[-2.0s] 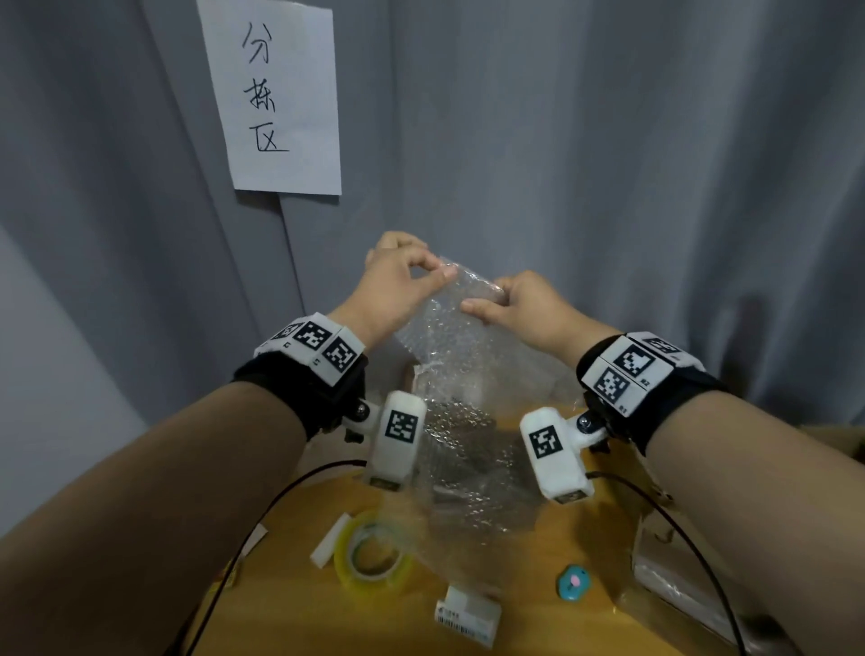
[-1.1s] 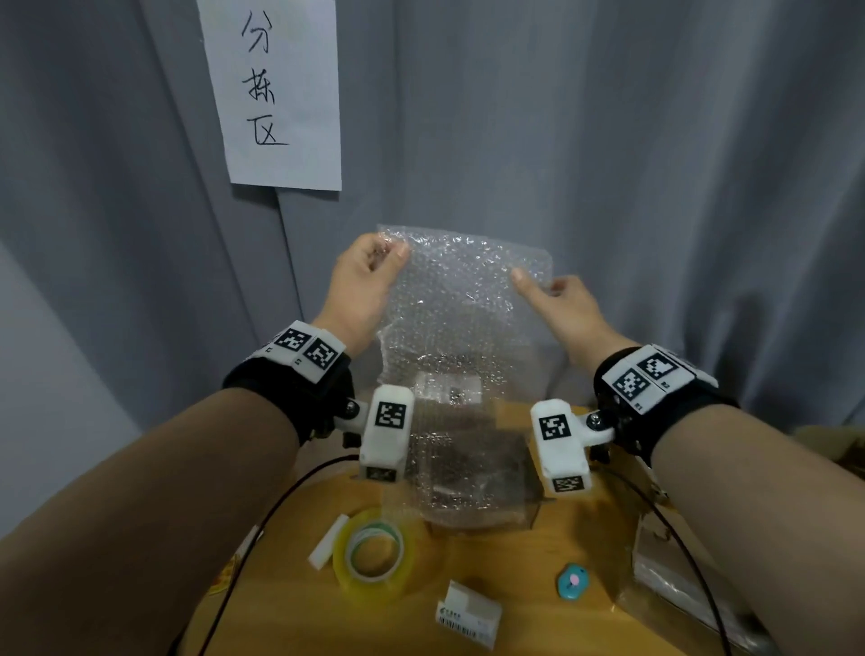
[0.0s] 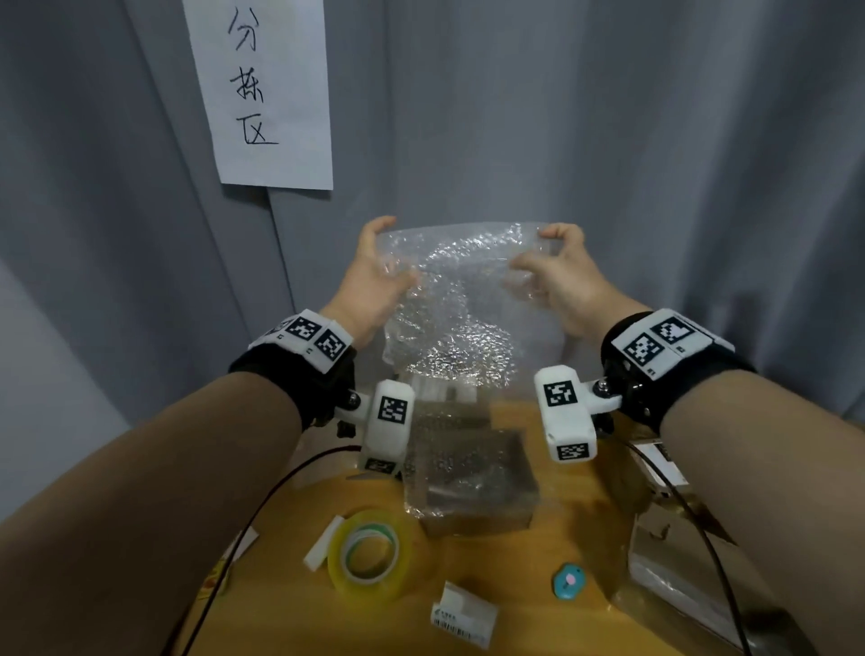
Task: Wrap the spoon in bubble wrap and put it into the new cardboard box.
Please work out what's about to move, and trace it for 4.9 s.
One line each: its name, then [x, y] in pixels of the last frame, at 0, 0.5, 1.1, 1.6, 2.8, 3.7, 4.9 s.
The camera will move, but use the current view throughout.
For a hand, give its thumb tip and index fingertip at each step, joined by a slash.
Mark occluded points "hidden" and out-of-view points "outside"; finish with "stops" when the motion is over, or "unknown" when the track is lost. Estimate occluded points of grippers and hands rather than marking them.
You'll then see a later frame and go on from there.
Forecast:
clear bubble wrap sheet: [466, 345] [456, 325] [474, 346] [464, 341] [455, 353] [472, 378] [479, 468]
small plain cardboard box: [477, 483] [477, 483] [477, 483] [477, 483] [477, 483] [468, 462] [474, 474]
left hand: [416, 274]/[395, 219] [392, 245]/[404, 227] [453, 353]/[435, 279] [427, 283]/[425, 296] [437, 328]/[431, 326] [457, 493]/[448, 451] [443, 528]/[440, 439]
right hand: [506, 260]/[533, 234] [502, 264]/[549, 241] [540, 301]/[528, 272] [485, 326]/[486, 318] [473, 363]/[491, 355] [501, 411]/[479, 367] [446, 480]/[462, 478]

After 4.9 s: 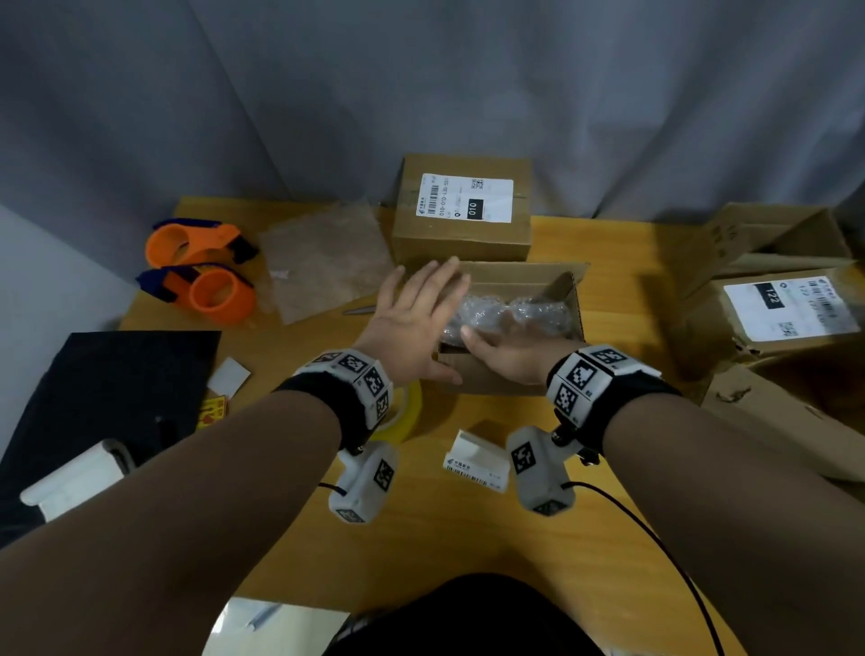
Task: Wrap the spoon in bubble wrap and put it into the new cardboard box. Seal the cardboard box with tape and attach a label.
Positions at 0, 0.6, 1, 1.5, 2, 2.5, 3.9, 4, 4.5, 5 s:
clear bubble wrap sheet: [511, 317] [509, 316] [506, 318] [496, 354] [496, 354] [496, 354] hidden hidden hidden hidden
small plain cardboard box: [507, 331] [508, 337] [514, 332] [504, 372] [498, 393] [495, 391] [474, 378] stops
yellow tape roll: [400, 410] [400, 410] [400, 410] [400, 410] [400, 410] [400, 410] [372, 399] [372, 400] [320, 351] [421, 274]
left hand: [460, 384]/[459, 277] [498, 386]/[481, 341] [493, 359]/[471, 342] [439, 334]/[433, 308] [462, 398]/[458, 325] [464, 374]/[487, 306] [423, 442]/[395, 373] [414, 439]/[395, 389] [349, 309]/[305, 340] [411, 229]/[377, 181]
right hand: [466, 331]/[485, 321] [503, 332]/[527, 347] [528, 321]/[542, 330] [566, 346]/[578, 309] [506, 416]/[514, 337] [516, 360]/[505, 304] [478, 364]/[490, 295] [476, 365]/[481, 300] [448, 313]/[460, 263] [445, 273]/[445, 257]

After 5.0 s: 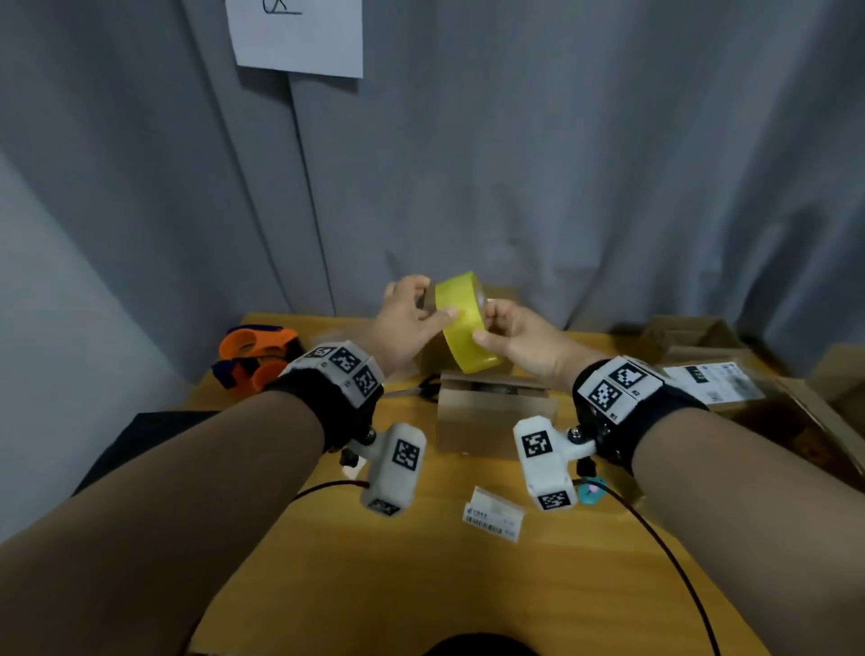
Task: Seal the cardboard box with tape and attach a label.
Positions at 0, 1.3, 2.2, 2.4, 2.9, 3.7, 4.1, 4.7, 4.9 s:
yellow tape roll: [465, 322] [503, 347] [486, 353] [488, 353] [494, 350] [466, 347] [483, 329] [495, 333] [484, 337]
left hand: [453, 306]/[429, 284] [481, 311]/[477, 315] [516, 327]/[502, 347] [494, 327]/[493, 343] [483, 342]/[505, 344] [466, 292]/[463, 326] [467, 292]/[474, 298] [474, 289]/[482, 301] [473, 280]/[482, 296]
right hand: [472, 334]/[471, 326] [519, 306]/[505, 315] [513, 277]/[505, 323] [515, 277]/[510, 326] [513, 277]/[518, 322] [497, 316]/[496, 328] [490, 279]/[514, 291] [515, 300]/[502, 308] [497, 310]/[492, 316]

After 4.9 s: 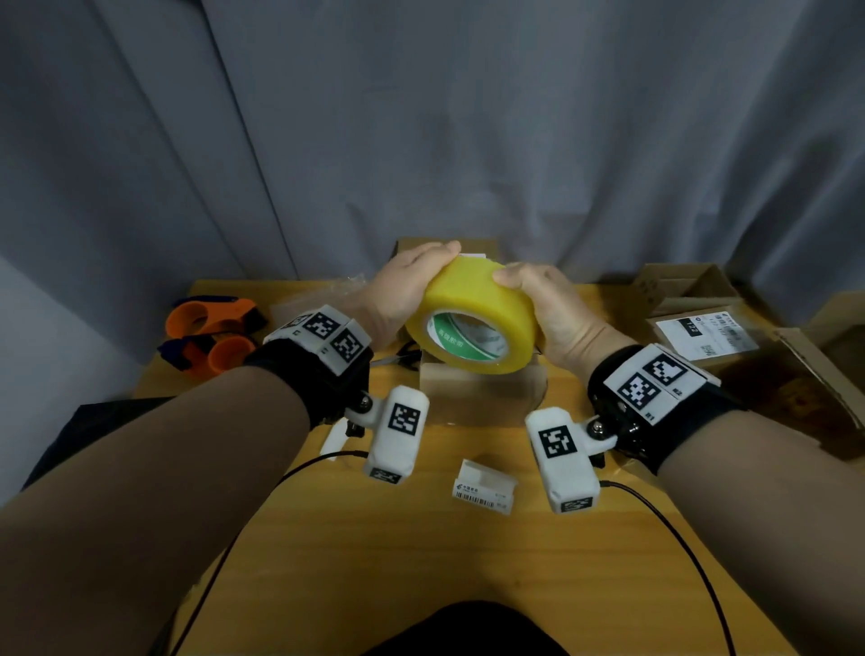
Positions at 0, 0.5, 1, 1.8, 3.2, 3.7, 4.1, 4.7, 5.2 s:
yellow tape roll: [473, 317] [458, 301] [474, 291] [476, 306] [496, 284] [510, 287] [498, 290] [540, 317] [540, 352]
left hand: [455, 240]/[466, 259] [487, 272]/[464, 299] [443, 240]/[441, 231] [457, 238]/[463, 273] [474, 255]/[460, 258] [468, 245]/[460, 253] [463, 259]/[463, 263] [492, 319]/[467, 248] [457, 368]/[466, 344]
right hand: [487, 280]/[479, 285] [491, 257]/[483, 254] [484, 262]/[495, 237] [543, 211]/[542, 266] [484, 268]/[489, 281] [480, 253]/[506, 269] [474, 258]/[482, 236] [509, 262]/[511, 270] [489, 308]/[498, 322]

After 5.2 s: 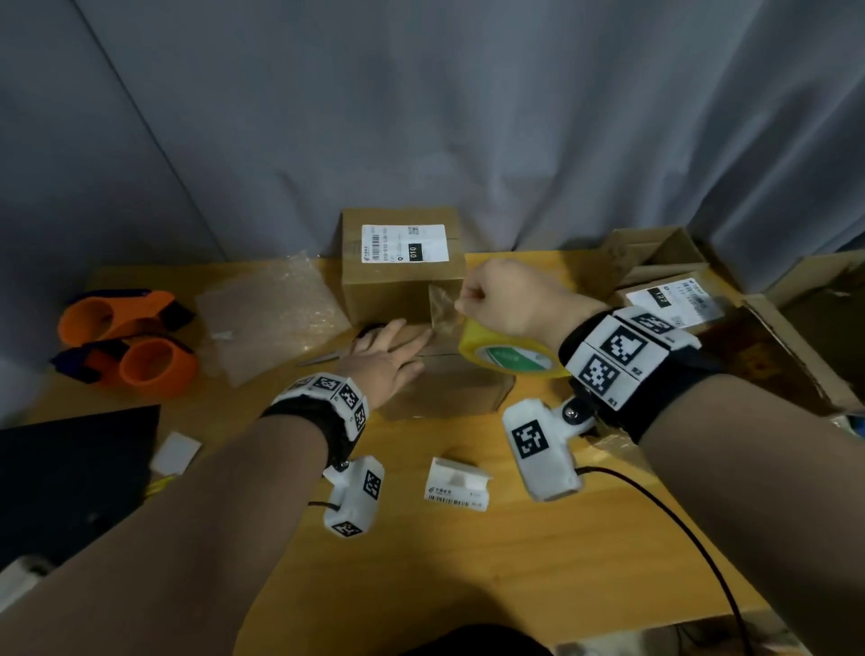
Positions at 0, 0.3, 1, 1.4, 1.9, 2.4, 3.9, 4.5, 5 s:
small plain cardboard box: [446, 376] [435, 377] [435, 377] [435, 377] [435, 377] [435, 377] [454, 365] stops
yellow tape roll: [514, 346] [480, 351] [455, 340] [453, 341] [429, 350] [429, 350] [517, 337] [518, 329] [572, 355]
left hand: [421, 361]/[429, 333] [389, 322]/[416, 329] [384, 326]/[387, 346] [343, 341]/[341, 341] [364, 352]/[347, 364] [374, 367]/[334, 358] [418, 393]/[397, 314] [461, 405]/[430, 319] [445, 412]/[428, 317]
right hand: [454, 298]/[466, 313] [423, 306]/[435, 322] [436, 289]/[450, 305] [398, 297]/[441, 318] [382, 300]/[417, 323] [379, 306]/[412, 324] [461, 306]/[505, 301] [467, 292]/[498, 300] [506, 326]/[554, 322]

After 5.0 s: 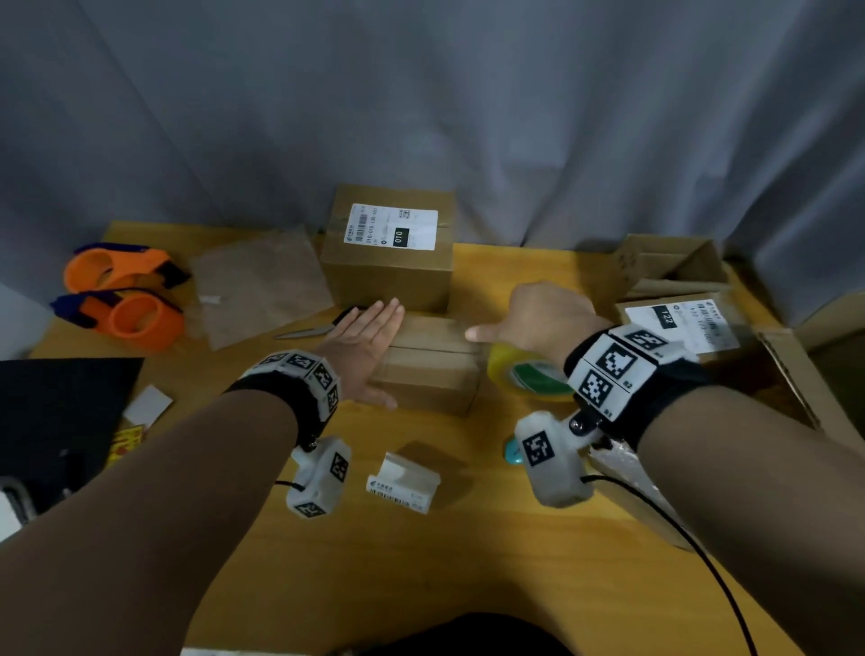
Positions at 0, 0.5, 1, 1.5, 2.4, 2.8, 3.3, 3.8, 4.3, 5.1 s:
small plain cardboard box: [419, 360] [421, 361] [411, 348] [335, 374] [430, 343] [419, 353] [436, 356] [449, 359] [468, 353] [472, 338]
yellow tape roll: [534, 368] [529, 382] [530, 387] [460, 382] [536, 442] [504, 479] [479, 492] [473, 505] [466, 490] [466, 474]
left hand: [400, 407]/[399, 307] [398, 401]/[399, 306] [494, 408]/[469, 311] [413, 417]/[386, 333] [440, 402]/[492, 325] [431, 418]/[470, 347] [464, 392]/[480, 359] [480, 405]/[489, 365] [483, 411]/[496, 349] [485, 426]/[482, 423]
right hand: [467, 327]/[522, 329] [465, 345]/[523, 352] [470, 348]/[523, 351] [414, 350]/[461, 371] [486, 375]/[527, 406] [464, 409]/[500, 421] [471, 426]/[491, 447] [455, 447]/[477, 458] [473, 438]/[479, 466] [459, 395]/[449, 341]

